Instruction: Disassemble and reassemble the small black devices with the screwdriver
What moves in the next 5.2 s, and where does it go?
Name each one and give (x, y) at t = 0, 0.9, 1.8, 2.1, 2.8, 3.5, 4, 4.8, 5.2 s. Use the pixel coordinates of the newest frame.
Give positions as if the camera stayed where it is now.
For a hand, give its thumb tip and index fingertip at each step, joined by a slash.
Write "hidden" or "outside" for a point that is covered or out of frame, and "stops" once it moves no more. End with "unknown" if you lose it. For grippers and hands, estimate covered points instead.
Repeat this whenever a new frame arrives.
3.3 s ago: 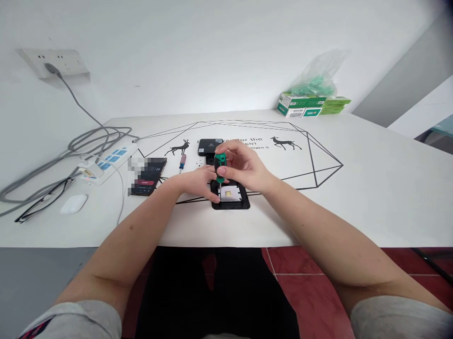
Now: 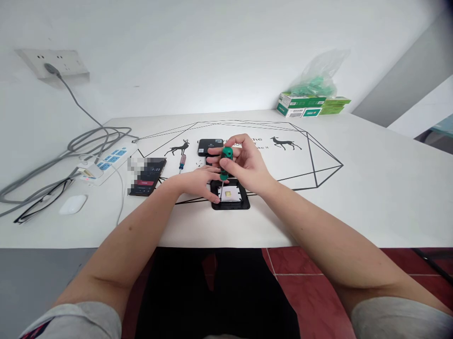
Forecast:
green and black screwdriver: (225, 169) (228, 157) (232, 154) (239, 157) (236, 162) (236, 163) (238, 163) (230, 168) (235, 163)
left hand: (220, 204)/(227, 184) (219, 203)/(227, 183) (193, 158)/(197, 163) (227, 187)/(227, 178) (219, 202)/(216, 192) (218, 202)/(216, 191) (218, 201)/(218, 192) (223, 202)/(232, 175) (216, 206)/(221, 169)
right hand: (219, 160)/(225, 149) (224, 152)/(230, 136) (227, 149)/(232, 135) (230, 147)/(232, 138) (227, 152)/(229, 145) (220, 156)/(231, 146) (223, 152)/(237, 146) (229, 155)/(221, 156) (235, 146)/(231, 147)

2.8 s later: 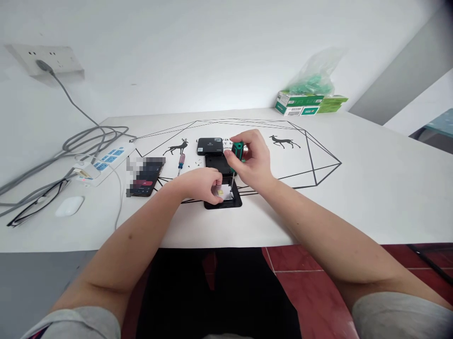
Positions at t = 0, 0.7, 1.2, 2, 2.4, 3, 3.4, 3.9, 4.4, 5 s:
left hand: (219, 201)/(216, 191) (218, 201)/(216, 190) (218, 200)/(218, 191) (223, 202)/(232, 174) (217, 206)/(220, 168) (215, 200)/(215, 168) stops
right hand: (227, 151)/(229, 144) (221, 155)/(231, 145) (224, 151)/(237, 145) (230, 154)/(221, 154) (236, 145)/(231, 145) (238, 136)/(229, 138) (238, 137)/(229, 143) (244, 130)/(231, 141) (242, 134)/(233, 142) (226, 148)/(233, 142)

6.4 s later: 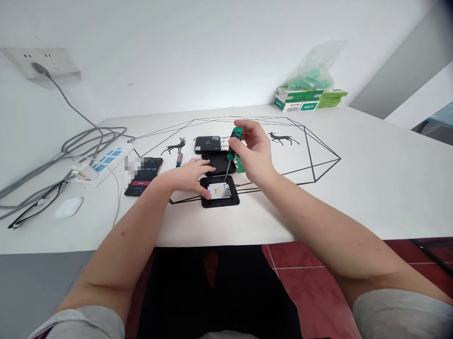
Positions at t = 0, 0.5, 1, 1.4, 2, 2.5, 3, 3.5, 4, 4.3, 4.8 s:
green and black screwdriver: (234, 147) (231, 145) (244, 139) (259, 137) (268, 155) stops
silver metal plate with yellow pad: (219, 191) (219, 191) (219, 191) (219, 191) (219, 191) (217, 191) (240, 183) (248, 183) (254, 187) stops
green circuit board: (241, 166) (241, 166) (241, 166) (241, 166) (241, 166) (241, 166) (241, 166) (241, 166) (246, 161) (243, 159) (216, 146)
left hand: (212, 199)/(215, 170) (213, 178)/(212, 182) (190, 162)/(191, 166) (190, 163)/(191, 167) (208, 176)/(208, 172) (207, 176)/(205, 174) (208, 176)/(204, 174) (208, 175)/(203, 175) (208, 176)/(201, 176) (209, 171)/(206, 162) (209, 169)/(203, 150)
right hand: (227, 138)/(233, 124) (229, 137)/(234, 123) (239, 128)/(251, 119) (256, 128)/(260, 120) (254, 148)/(256, 140) (221, 201)/(209, 188) (246, 190)/(239, 178) (251, 192)/(251, 181) (253, 173)/(251, 173) (251, 168)/(250, 169) (229, 152)/(231, 154)

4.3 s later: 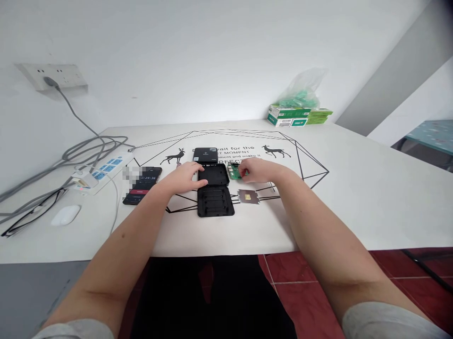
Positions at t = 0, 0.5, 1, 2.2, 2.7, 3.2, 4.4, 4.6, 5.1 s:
silver metal plate with yellow pad: (248, 197) (248, 197) (248, 197) (248, 197) (248, 197) (248, 197) (246, 194) (242, 194) (216, 197)
green circuit board: (238, 171) (214, 159) (210, 173) (214, 174) stops
left hand: (207, 181)/(204, 173) (206, 179)/(201, 160) (207, 183)/(203, 164) (204, 181)/(204, 169) (204, 183)/(205, 170) (204, 182)/(206, 173) (203, 207)/(209, 177) (205, 207)/(211, 173) unknown
right hand: (247, 179)/(246, 180) (226, 164)/(227, 166) (214, 180)/(212, 182) (218, 181)/(226, 182) (223, 183)/(222, 179) (223, 182)/(222, 181) (247, 205)/(247, 192) (249, 206)/(241, 190) (217, 209)/(216, 198)

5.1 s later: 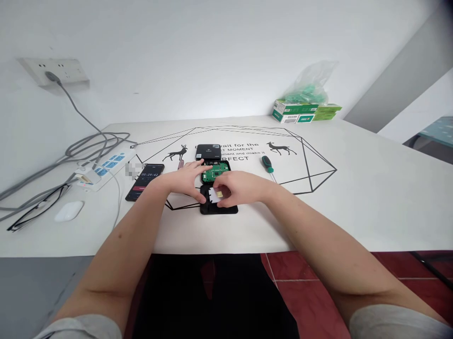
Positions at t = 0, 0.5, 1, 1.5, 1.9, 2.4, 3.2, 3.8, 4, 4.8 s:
green and black screwdriver: (268, 166) (268, 166) (268, 166) (268, 166) (268, 166) (256, 159) (235, 149) (233, 151) (236, 150) (214, 165)

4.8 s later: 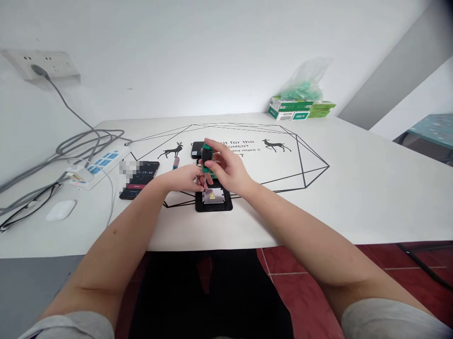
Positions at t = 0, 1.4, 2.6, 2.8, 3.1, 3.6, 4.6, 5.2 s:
green and black screwdriver: (207, 162) (208, 162) (212, 161) (212, 161) (217, 163) (211, 162) stops
left hand: (203, 191)/(205, 190) (183, 165)/(188, 164) (181, 167)/(187, 168) (182, 168)/(186, 169) (182, 169)/(185, 172) stops
right hand: (207, 161)/(200, 141) (215, 158)/(203, 143) (220, 153)/(210, 145) (217, 155)/(215, 146) (211, 161)/(223, 151) (218, 157)/(209, 147) (215, 161)/(210, 148) (212, 161)/(217, 151)

